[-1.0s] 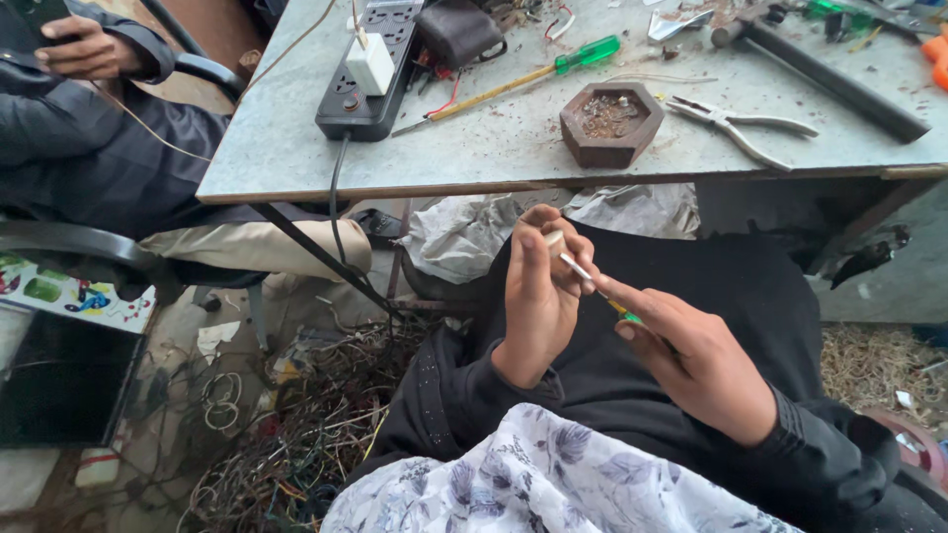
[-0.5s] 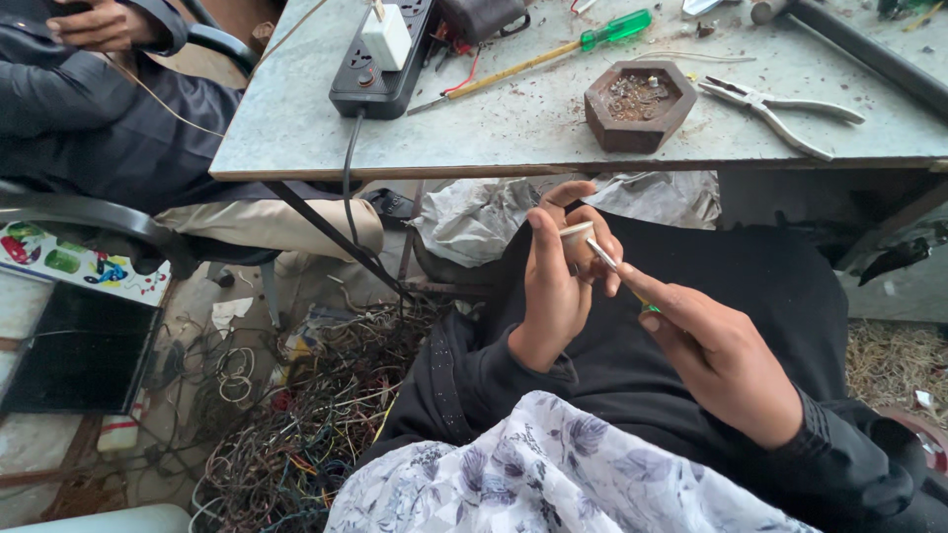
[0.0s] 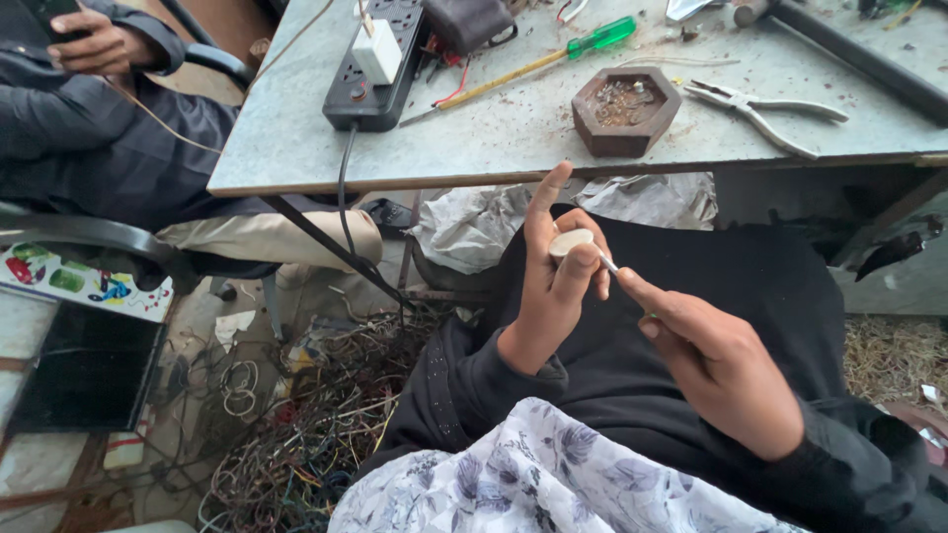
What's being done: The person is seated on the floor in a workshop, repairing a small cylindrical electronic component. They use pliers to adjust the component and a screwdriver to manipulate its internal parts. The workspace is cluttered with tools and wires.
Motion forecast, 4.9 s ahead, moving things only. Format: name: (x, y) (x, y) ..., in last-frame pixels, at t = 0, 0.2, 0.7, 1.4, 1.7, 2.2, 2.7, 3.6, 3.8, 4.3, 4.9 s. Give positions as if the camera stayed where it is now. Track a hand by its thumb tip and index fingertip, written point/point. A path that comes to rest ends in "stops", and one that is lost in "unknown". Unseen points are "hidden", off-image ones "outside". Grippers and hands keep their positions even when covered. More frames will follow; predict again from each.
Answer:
small cylindrical component with white cap: (572, 249) (573, 247) (615, 254) (643, 254) (673, 297) (662, 255) (767, 206) (890, 248) (887, 248) (901, 229) (717, 249)
short green-handled screwdriver: (646, 308) (633, 302) outside (730, 266) (711, 263) (679, 277) (638, 287) (609, 294) (610, 292) (614, 286) (618, 278)
left hand: (590, 247)/(560, 163) (588, 249)/(552, 161) (637, 260)/(613, 193) (664, 287)/(636, 234) (677, 329)/(682, 268) (645, 272)/(665, 233) (627, 241)/(656, 226) (624, 255)/(652, 235) (582, 419)/(625, 406) (627, 424)/(649, 416) (670, 292)/(671, 242)
right hand: (649, 338)/(625, 272) (641, 332)/(624, 272) (846, 291)/(882, 232) (696, 288)/(723, 241) (691, 289)/(700, 254) (662, 280)/(670, 235) (754, 237)/(782, 192) (890, 229)/(901, 226) (875, 230)/(893, 220) (947, 215)/(920, 219) (724, 262)/(733, 223)

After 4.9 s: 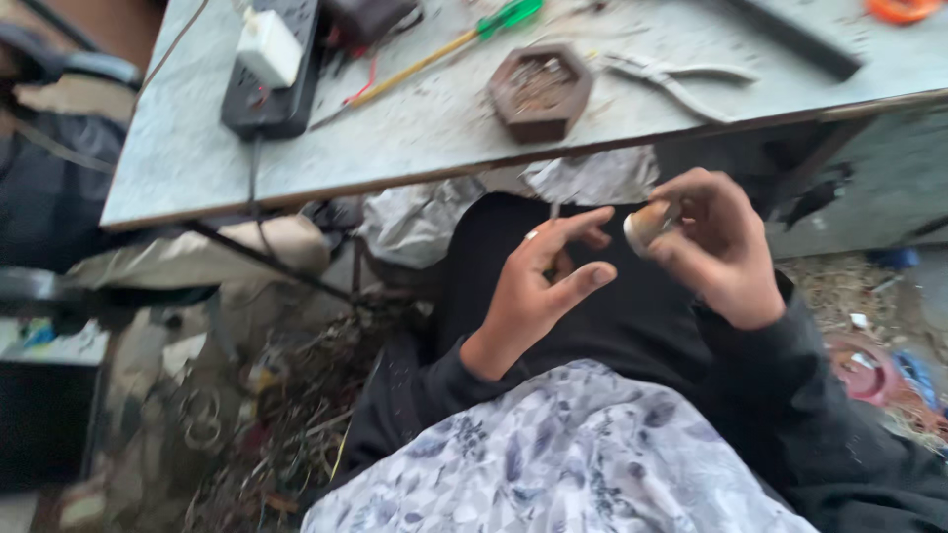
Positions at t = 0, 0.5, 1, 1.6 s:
small cylindrical component with white cap: (653, 224) (602, 279) (597, 302) (601, 287)
short green-handled screwdriver: (558, 266) (549, 293) (557, 300) (549, 288)
left hand: (611, 274)/(607, 222) (582, 302)/(609, 248) (573, 315)/(609, 272) (584, 308)/(602, 257)
right hand: (661, 236)/(665, 195) (591, 308)/(615, 259) (587, 332)/(607, 292) (599, 316)/(611, 263)

